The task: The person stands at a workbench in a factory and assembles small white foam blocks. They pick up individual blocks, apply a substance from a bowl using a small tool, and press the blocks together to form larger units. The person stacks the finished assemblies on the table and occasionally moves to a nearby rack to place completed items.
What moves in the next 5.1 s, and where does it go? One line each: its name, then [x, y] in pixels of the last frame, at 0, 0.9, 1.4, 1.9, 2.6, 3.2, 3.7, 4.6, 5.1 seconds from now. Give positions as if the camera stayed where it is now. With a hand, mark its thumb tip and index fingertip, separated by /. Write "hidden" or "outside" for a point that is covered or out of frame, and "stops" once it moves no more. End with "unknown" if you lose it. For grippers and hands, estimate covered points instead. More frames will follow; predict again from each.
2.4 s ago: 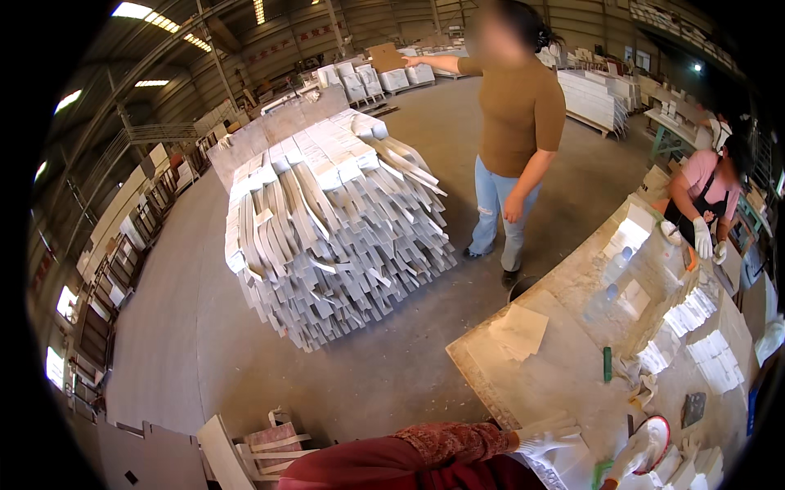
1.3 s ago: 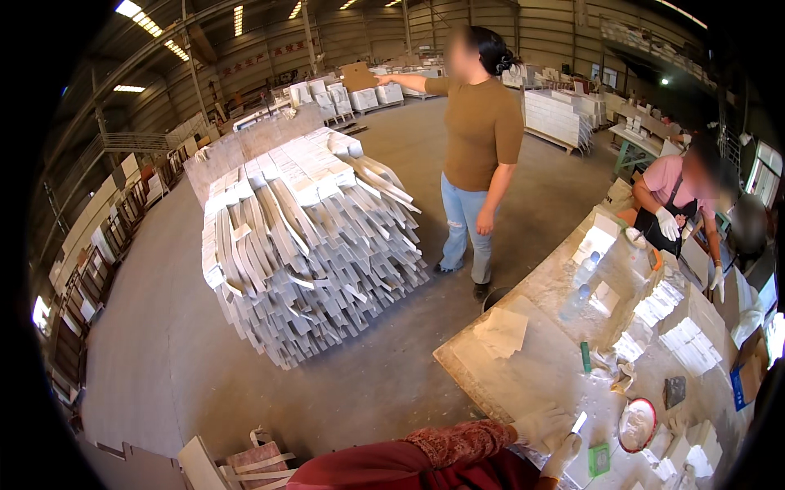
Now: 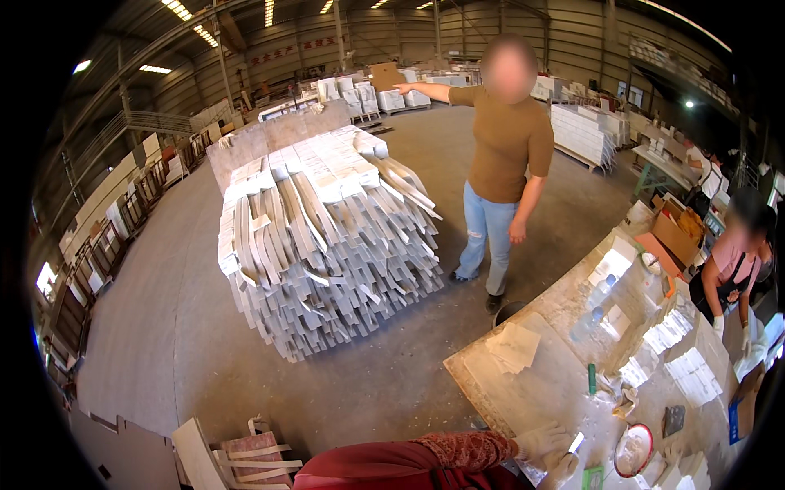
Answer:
small metal scraper blade: [577, 442] [574, 443] [576, 444] [572, 444] [570, 445] [622, 486] [609, 475] [582, 452] [575, 449]
right hand: [569, 453]/[563, 454] [570, 454]/[563, 455] [570, 456]/[564, 456] [569, 455]/[562, 456] [565, 456]/[558, 457] outside unknown

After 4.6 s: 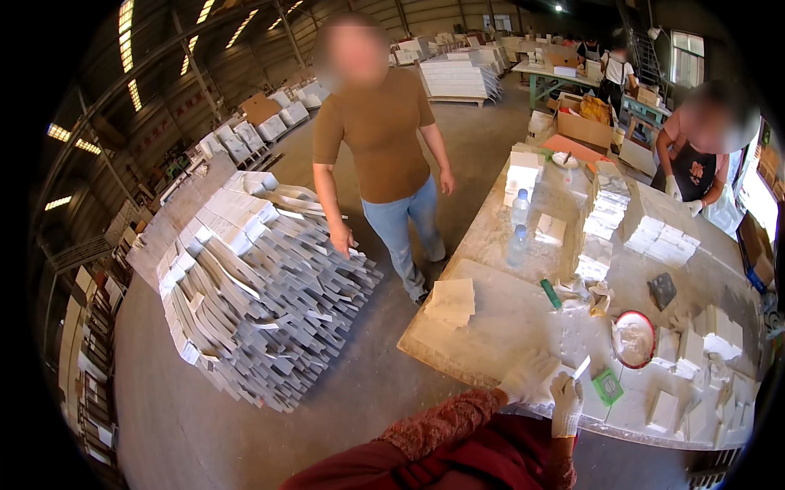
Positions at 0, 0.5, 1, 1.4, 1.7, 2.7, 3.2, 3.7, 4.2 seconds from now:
small metal scraper blade: [581, 367] [573, 367] [565, 367] [567, 366] [568, 366] [596, 422] [588, 438] [575, 430] [589, 433]
white square tile: [548, 383] [553, 384] [551, 383] [552, 382] [552, 380] [569, 374] [493, 317] [514, 351] [560, 425]
left hand: [547, 395]/[557, 361] [548, 396]/[558, 364] [550, 400]/[561, 363] [551, 398]/[560, 369] [549, 398]/[558, 372] [554, 406]/[581, 371] [489, 344]/[499, 294] [510, 376]/[533, 327] [561, 439]/[586, 403]
right hand: [570, 380]/[565, 381] [573, 369]/[565, 374] [560, 380]/[555, 387] [562, 378]/[557, 384] [562, 377]/[559, 383] [585, 430]/[578, 432] [578, 445]/[571, 444] [564, 440]/[557, 436] [574, 442]/[570, 440]

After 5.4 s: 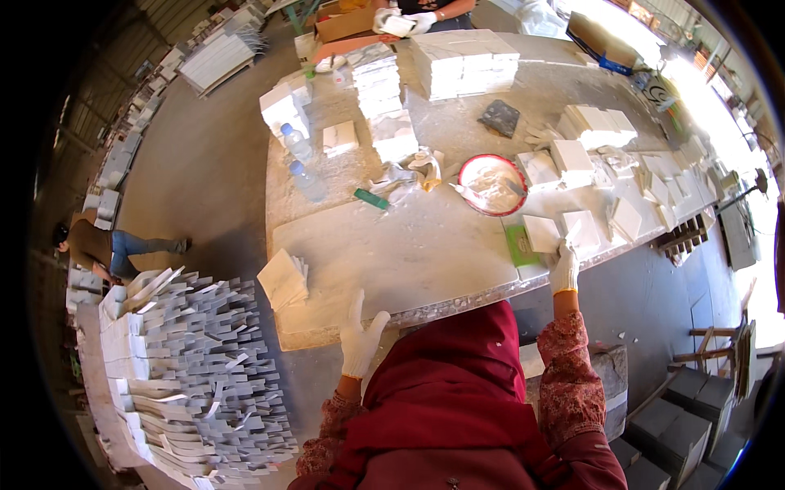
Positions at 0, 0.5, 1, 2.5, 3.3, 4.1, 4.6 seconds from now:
small metal scraper blade: [573, 233] [573, 224] [568, 218] [507, 208] stops
thick stack of white tiles: [283, 279] [283, 279] [283, 279] [272, 282] [276, 287] [318, 284] [323, 286]
left hand: [383, 317]/[358, 294] [386, 319]/[367, 296] [380, 321]/[361, 301] [280, 284]/[288, 282] [296, 308]/[266, 291] [339, 326]/[310, 277] [347, 323]/[306, 276]
right hand: [562, 238]/[557, 238] [564, 230]/[558, 231] [559, 225]/[554, 229] [289, 289]/[297, 275] [285, 310]/[282, 271] [347, 311]/[345, 256] [350, 303]/[343, 262]

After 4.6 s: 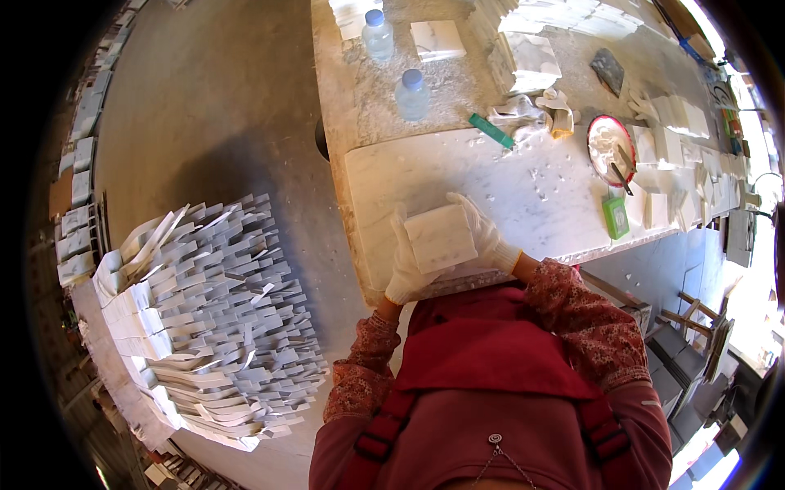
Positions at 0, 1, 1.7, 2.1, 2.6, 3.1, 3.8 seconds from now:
thick stack of white tiles: [440, 238] [630, 256] [615, 258] [639, 238] [661, 230] [697, 213] [729, 231]
white square tile: hidden hidden [683, 249] [695, 234] [700, 207] [722, 209] hidden
left hand: [451, 271]/[400, 215] [584, 256]/[587, 227] [592, 228]/[605, 231] [614, 226]/[622, 212] [638, 217]/[646, 198] [691, 206]/[681, 195] [721, 221]/[715, 226]
right hand: [449, 244]/[450, 199] [636, 269]/[626, 221] [689, 260]/[683, 248] [702, 249]/[698, 236] [705, 231]/[700, 208] [724, 227]/[721, 210] [734, 245]/[730, 235]

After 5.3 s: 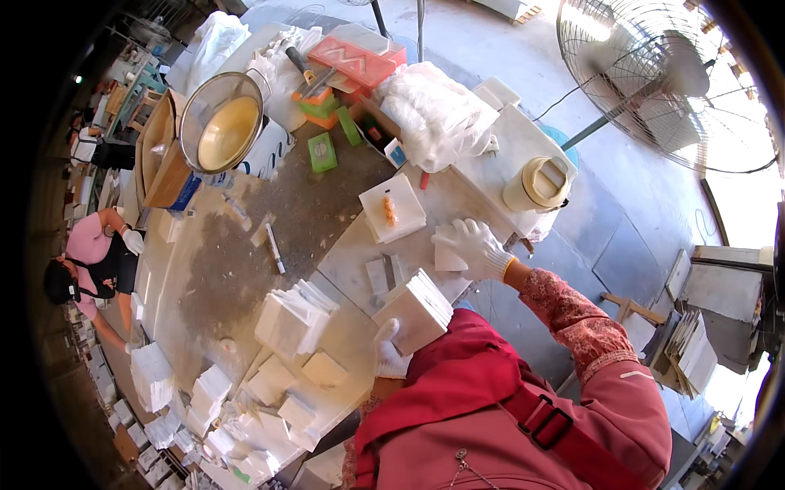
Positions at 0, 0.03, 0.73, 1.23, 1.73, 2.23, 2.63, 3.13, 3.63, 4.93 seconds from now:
thick stack of white tiles: [415, 312] [419, 307] [474, 232] [462, 234] [462, 234] [462, 234] [462, 234] hidden hidden hidden
white square tile: [451, 254] [454, 254] [529, 296] [488, 258] [378, 214] [426, 167] [421, 165] hidden hidden hidden
left hand: [393, 321]/[399, 303] [397, 318]/[403, 301] [468, 229]/[458, 221] [407, 270]/[403, 259] [371, 353]/[373, 340] [356, 398]/[357, 384] [357, 405]/[359, 390] [363, 400]/[364, 383] [363, 431]/[364, 415] [412, 481]/[415, 481]
right hand: [462, 272]/[441, 235] [463, 271]/[441, 238] [527, 317]/[538, 269] [488, 292]/[489, 224] [406, 226]/[380, 178] [433, 182]/[432, 129] [423, 166]/[421, 123] [404, 173]/[393, 142] [308, 278]/[279, 261] outside

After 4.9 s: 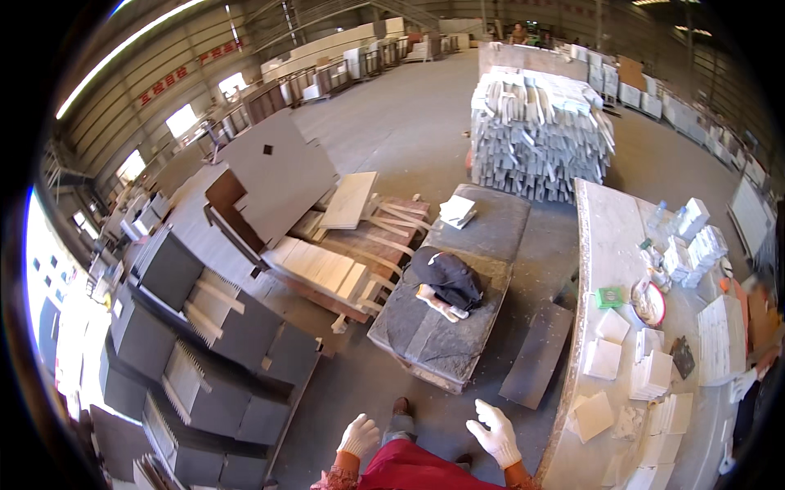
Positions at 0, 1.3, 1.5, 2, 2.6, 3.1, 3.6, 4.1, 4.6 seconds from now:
small stack of white tiles: [457, 211] [458, 219] [470, 224] [451, 229] [380, 257] [362, 269] [435, 301] [585, 428] outside
left hand: [374, 436]/[370, 440] [451, 211]/[452, 217] [466, 222]/[460, 227] [448, 232]/[442, 230] [373, 259]/[390, 260] [352, 265]/[368, 266] [438, 296]/[439, 289] [563, 442]/[579, 420] [542, 487]/[573, 480]
right hand: [468, 424]/[480, 402] [466, 223]/[466, 230] [470, 225]/[471, 227] [460, 228]/[455, 235] [384, 274]/[395, 246] [365, 276]/[387, 252] [441, 314]/[454, 297] [559, 442]/[583, 434] outside

